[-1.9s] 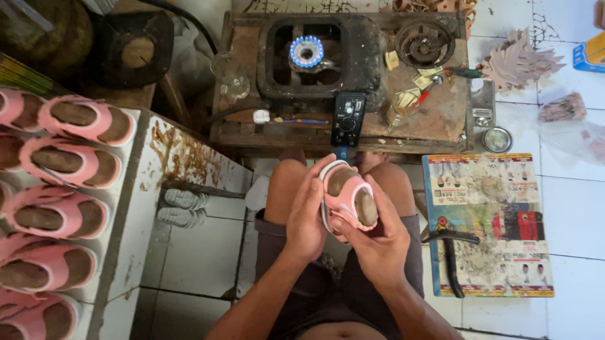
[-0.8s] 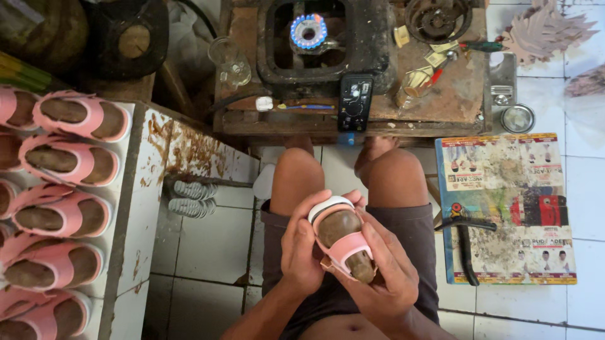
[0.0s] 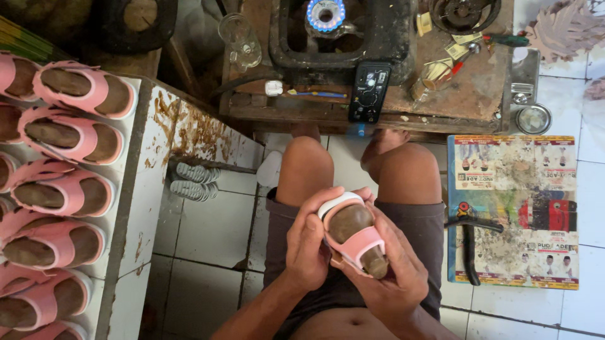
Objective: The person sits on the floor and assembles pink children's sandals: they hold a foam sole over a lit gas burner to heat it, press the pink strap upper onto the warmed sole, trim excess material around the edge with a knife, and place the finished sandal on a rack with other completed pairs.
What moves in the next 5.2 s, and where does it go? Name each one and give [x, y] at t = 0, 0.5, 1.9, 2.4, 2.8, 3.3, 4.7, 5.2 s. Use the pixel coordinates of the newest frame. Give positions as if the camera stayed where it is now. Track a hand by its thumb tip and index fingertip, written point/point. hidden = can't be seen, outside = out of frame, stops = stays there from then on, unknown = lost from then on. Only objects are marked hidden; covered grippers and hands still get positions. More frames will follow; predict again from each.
pink sandal with white sole on a shoe last: [354, 235] [359, 236] [368, 309] [364, 309] [362, 314] [363, 302] [376, 174] [371, 208]
left hand: [310, 220]/[340, 190] [319, 225]/[340, 193] [339, 273]/[366, 271] [339, 276]/[356, 279] [334, 282]/[354, 286] [359, 312]/[358, 270] [390, 176]/[390, 156] [358, 207]/[355, 158]
right hand: [334, 254]/[376, 213] [340, 257]/[382, 215] [379, 307]/[382, 274] [369, 303]/[378, 270] [364, 307]/[374, 273] [367, 311]/[375, 255] [403, 185]/[407, 166] [367, 253]/[375, 211]

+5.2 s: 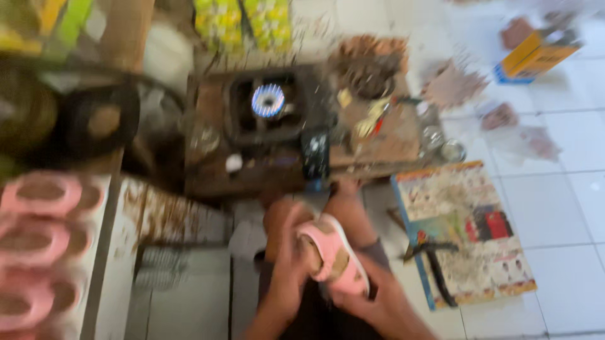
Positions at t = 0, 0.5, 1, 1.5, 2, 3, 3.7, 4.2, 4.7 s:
pink sandal with white sole on a shoe last: [332, 255] [332, 286] [331, 293] [348, 298] [337, 290] [332, 288] [331, 286] [333, 285] outside
black cobbler's hammer: [432, 257] [432, 257] [432, 257] [432, 257] [435, 266] [409, 286] [423, 323] [426, 323] [429, 304]
left hand: [317, 255]/[308, 214] [316, 278]/[327, 234] [328, 295]/[328, 248] [376, 325]/[356, 285] [355, 313]/[339, 261] [317, 275]/[335, 254] [314, 273]/[331, 249] [302, 262]/[318, 247] outside/[362, 315]
right hand: [339, 300]/[339, 258] [358, 275]/[351, 239] [360, 276]/[350, 254] [388, 274]/[390, 249] [419, 266]/[423, 242] [379, 296]/[365, 284] [391, 327]/[377, 311] [412, 329]/[386, 313] [421, 299]/[390, 299]

